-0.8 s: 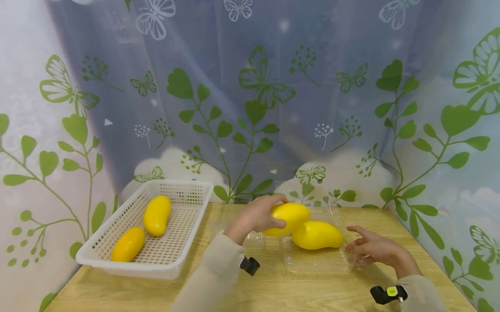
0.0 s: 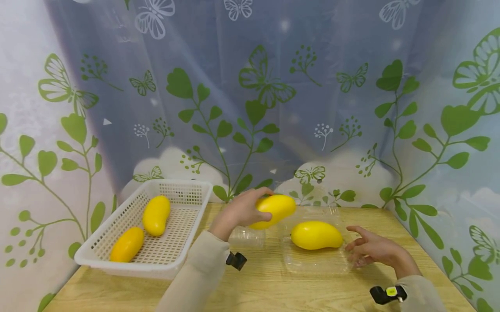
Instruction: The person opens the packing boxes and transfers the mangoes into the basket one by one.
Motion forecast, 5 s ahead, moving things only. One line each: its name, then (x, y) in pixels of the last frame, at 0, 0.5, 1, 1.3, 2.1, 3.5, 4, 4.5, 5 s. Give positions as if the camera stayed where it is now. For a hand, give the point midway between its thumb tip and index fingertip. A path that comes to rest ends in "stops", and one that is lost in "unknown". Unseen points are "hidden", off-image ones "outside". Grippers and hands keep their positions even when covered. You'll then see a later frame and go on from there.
yellow mango: (273, 210) (266, 207) (259, 202) (253, 200) (240, 194) (221, 192) (209, 192) (198, 193) (190, 193)
left hand: (272, 202) (267, 199) (259, 195) (254, 191) (241, 186) (223, 185) (212, 186) (201, 186) (194, 186)

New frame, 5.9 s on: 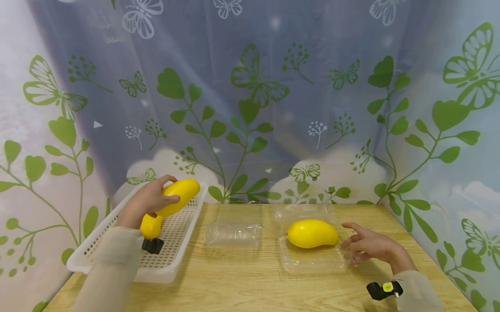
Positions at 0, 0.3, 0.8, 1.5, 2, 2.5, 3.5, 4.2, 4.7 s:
yellow mango: (177, 197) (177, 197) (177, 197) (175, 197) (173, 199) (173, 200) (173, 204) (172, 214) (175, 215)
left hand: (183, 189) (184, 189) (184, 189) (181, 189) (179, 190) (179, 191) (179, 195) (176, 202) (179, 203)

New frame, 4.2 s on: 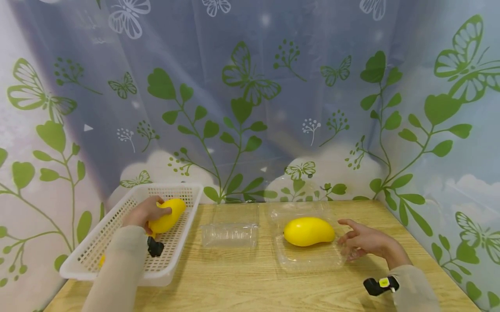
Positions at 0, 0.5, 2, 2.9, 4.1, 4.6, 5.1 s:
left hand: (171, 204) (174, 205) (173, 207) (171, 207) (169, 205) (175, 197) (191, 185)

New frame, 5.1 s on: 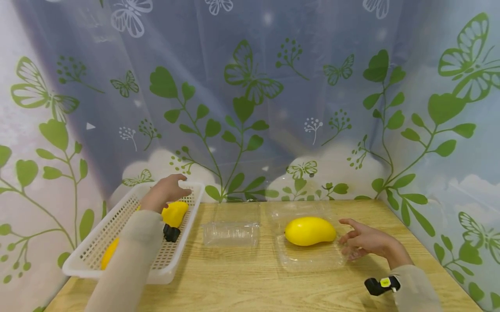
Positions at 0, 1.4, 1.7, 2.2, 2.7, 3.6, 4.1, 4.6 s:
left hand: (192, 184) (237, 179) (247, 182) (262, 188) (275, 194) (291, 205) (298, 211) (299, 214)

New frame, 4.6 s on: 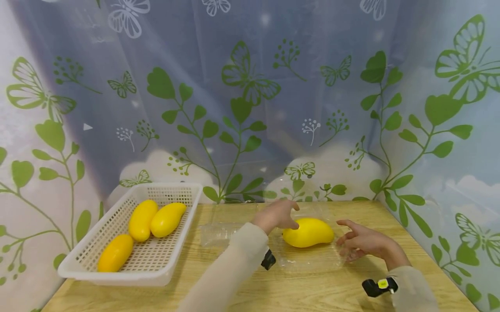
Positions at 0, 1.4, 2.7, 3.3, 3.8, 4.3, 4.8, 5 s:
yellow mango: (308, 232) (308, 233) (309, 236) (310, 235) (311, 229) (304, 225) (300, 227) (299, 226)
left hand: (297, 215) (301, 225) (305, 230) (306, 229) (306, 224) (298, 220) (294, 221) (292, 221)

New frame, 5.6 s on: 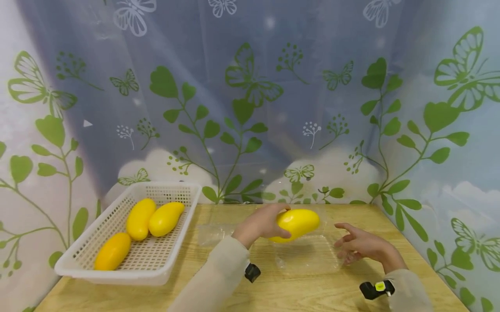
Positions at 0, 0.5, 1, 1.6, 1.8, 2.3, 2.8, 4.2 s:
yellow mango: (295, 224) (291, 222) (285, 216) (277, 208) (273, 208) (262, 205) (251, 202) (218, 197)
left hand: (289, 219) (285, 216) (280, 211) (271, 204) (268, 203) (257, 201) (246, 198) (216, 193)

